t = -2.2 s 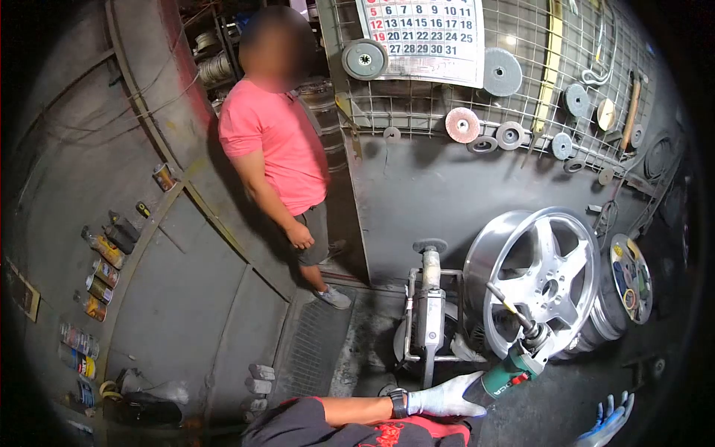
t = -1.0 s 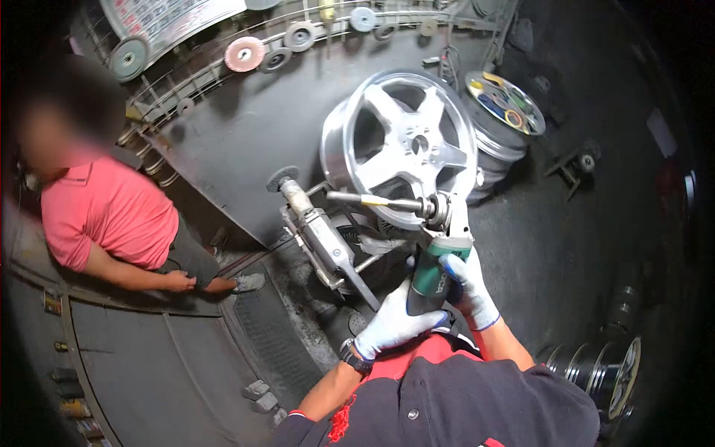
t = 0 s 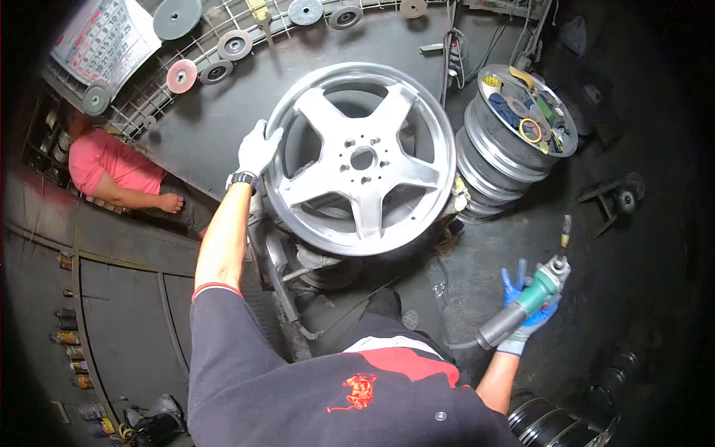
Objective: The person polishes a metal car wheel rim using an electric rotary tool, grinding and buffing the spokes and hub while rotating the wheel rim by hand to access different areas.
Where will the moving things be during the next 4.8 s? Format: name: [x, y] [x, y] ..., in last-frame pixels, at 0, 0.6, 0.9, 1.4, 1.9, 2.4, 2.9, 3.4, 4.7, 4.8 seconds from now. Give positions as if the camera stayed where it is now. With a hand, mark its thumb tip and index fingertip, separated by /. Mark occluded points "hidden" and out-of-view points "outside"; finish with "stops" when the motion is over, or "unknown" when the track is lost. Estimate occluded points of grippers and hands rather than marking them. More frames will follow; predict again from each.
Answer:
green electric grinder: [534, 296] [466, 195] [466, 191] [465, 141] [475, 223] [479, 262] [379, 215] [384, 181] [376, 191] [370, 203]
left hand: [282, 128]/[269, 127] [283, 122]/[273, 135] [283, 120]/[274, 133] [280, 164]/[274, 165] [308, 209]/[291, 206] [458, 314]/[450, 282] [363, 189]/[371, 185] [386, 152]/[386, 159] [382, 163]/[379, 170] [376, 174]/[373, 179]
right hand: [560, 293]/[543, 262] [488, 182]/[468, 174] [487, 180]/[467, 171] [482, 128]/[473, 120] [494, 214]/[474, 199] [509, 259]/[469, 234] [404, 188]/[392, 183] [401, 154]/[388, 150] [393, 164]/[380, 160] [389, 173]/[375, 170]

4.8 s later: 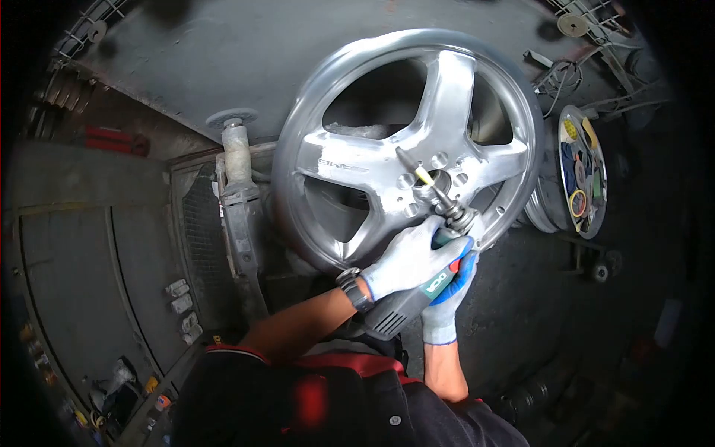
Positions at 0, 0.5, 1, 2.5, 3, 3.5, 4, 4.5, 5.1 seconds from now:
green electric grinder: [436, 274] [456, 265] [432, 282] [452, 268] [424, 281] [436, 276] [387, 273] [400, 281] [366, 275]
left hand: [461, 243]/[444, 233] [481, 230]/[470, 228] [453, 244]/[458, 235] [482, 227]/[481, 223] [446, 247]/[438, 239] [463, 243]/[450, 238] [404, 245]/[391, 232] [422, 255]/[409, 246] [380, 242]/[375, 232]
right hand: [477, 252]/[456, 228] [496, 244]/[480, 219] [464, 260]/[472, 238] [492, 243]/[486, 223] [459, 258]/[442, 236] [474, 255]/[452, 232] [410, 257]/[391, 244] [432, 265]/[405, 243] [390, 255]/[367, 238]

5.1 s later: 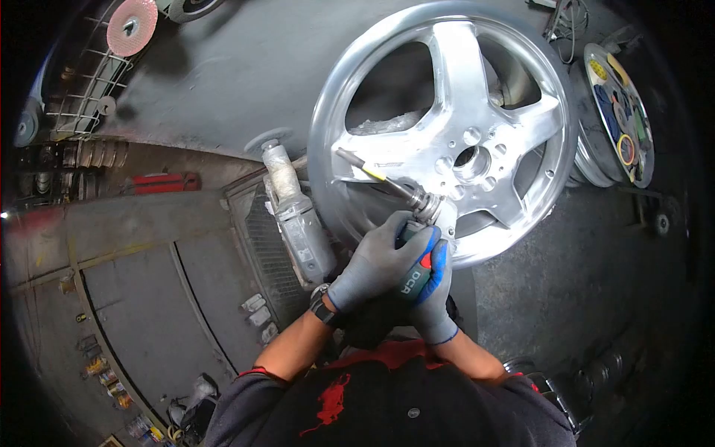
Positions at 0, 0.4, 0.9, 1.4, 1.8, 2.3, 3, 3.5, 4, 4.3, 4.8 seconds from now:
green electric grinder: [417, 266] [454, 274] [415, 274] [421, 278] [404, 274] [412, 275] [403, 273] [439, 276] [413, 272] [415, 267] [442, 269]
left hand: [424, 232]/[420, 222] [479, 241]/[473, 233] [427, 241]/[435, 223] [437, 241]/[442, 223] [414, 238]/[422, 221] [425, 238]/[432, 222] [414, 239]/[419, 220] [457, 244]/[456, 228] [426, 245]/[424, 225] [427, 238]/[420, 221] [463, 242]/[457, 223]
right hand: [438, 242]/[413, 229] [492, 253]/[475, 231] [437, 255]/[449, 228] [444, 258]/[451, 232] [423, 254]/[441, 224] [443, 254]/[439, 229] [429, 251]/[431, 227] [470, 256]/[450, 234] [438, 250]/[416, 237] [439, 248]/[418, 233] [473, 251]/[449, 230]

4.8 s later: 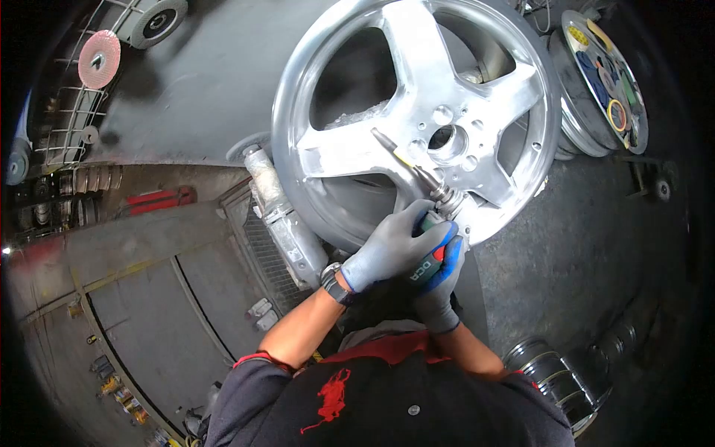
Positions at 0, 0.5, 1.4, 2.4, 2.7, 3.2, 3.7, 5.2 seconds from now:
green electric grinder: [426, 257] [428, 258] [398, 264] [418, 265] [395, 261] [442, 250] [397, 257] [433, 265]
left hand: [443, 226]/[437, 208] [441, 224]/[439, 210] [405, 228]/[413, 208] [431, 228]/[431, 210] [401, 227]/[403, 209] [462, 215]/[460, 197] [401, 224]/[397, 205] [453, 218]/[455, 209]
right hand: [457, 236]/[431, 216] [460, 237]/[431, 218] [415, 244]/[432, 212] [448, 244]/[430, 228] [413, 245]/[416, 220] [466, 230]/[458, 213] [418, 237]/[411, 219] [467, 235]/[465, 213]

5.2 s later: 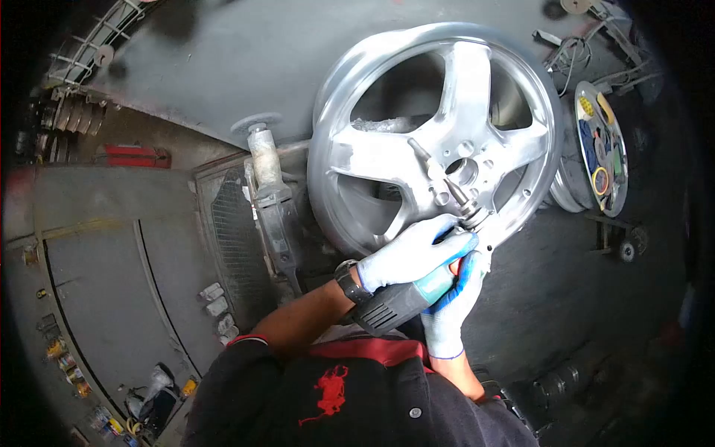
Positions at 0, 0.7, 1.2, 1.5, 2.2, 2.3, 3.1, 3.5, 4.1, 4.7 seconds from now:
green electric grinder: [436, 277] [407, 276] [398, 276] [400, 271] [411, 275] [401, 274] [405, 279] [406, 276] [413, 276] [427, 274]
left hand: [467, 239]/[464, 232] [425, 232]/[430, 222] [414, 227]/[420, 223] [415, 227]/[422, 218] [428, 230]/[437, 218] [418, 230]/[429, 216] [427, 238]/[439, 221] [424, 229]/[439, 211] [432, 230]/[447, 215] [447, 232]/[461, 214]
right hand: [470, 256]/[468, 237] [434, 252]/[444, 230] [425, 249]/[435, 226] [427, 244]/[436, 219] [440, 246]/[456, 224] [429, 247]/[448, 224] [431, 261]/[455, 233] [423, 260]/[460, 231] [431, 262]/[471, 235] [448, 257]/[487, 235]

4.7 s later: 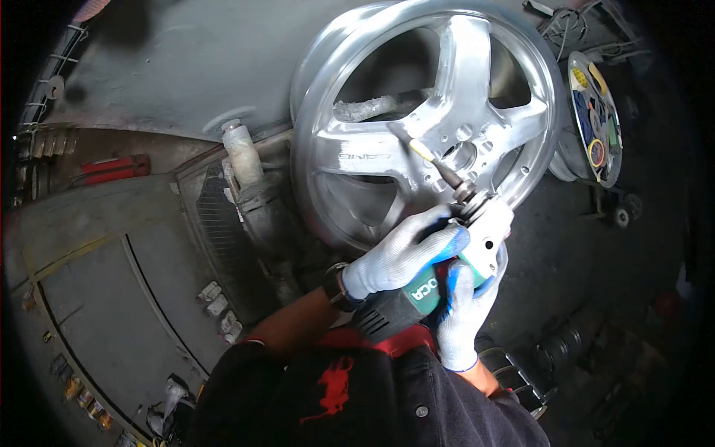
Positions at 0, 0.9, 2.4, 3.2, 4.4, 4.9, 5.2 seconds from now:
green electric grinder: [433, 279] [427, 280] [397, 281] [414, 274] [408, 274] [426, 273] [398, 278]
left hand: [453, 235]/[465, 210] [449, 231]/[463, 216] [404, 236]/[419, 203] [428, 225]/[448, 206] [407, 222]/[427, 198] [434, 223]/[450, 205] [394, 234]/[410, 201]
right hand: [456, 264]/[493, 231] [448, 265]/[491, 229] [401, 272]/[463, 225] [423, 261]/[482, 223] [407, 266]/[478, 222] [433, 258]/[495, 225] [400, 276]/[470, 224]

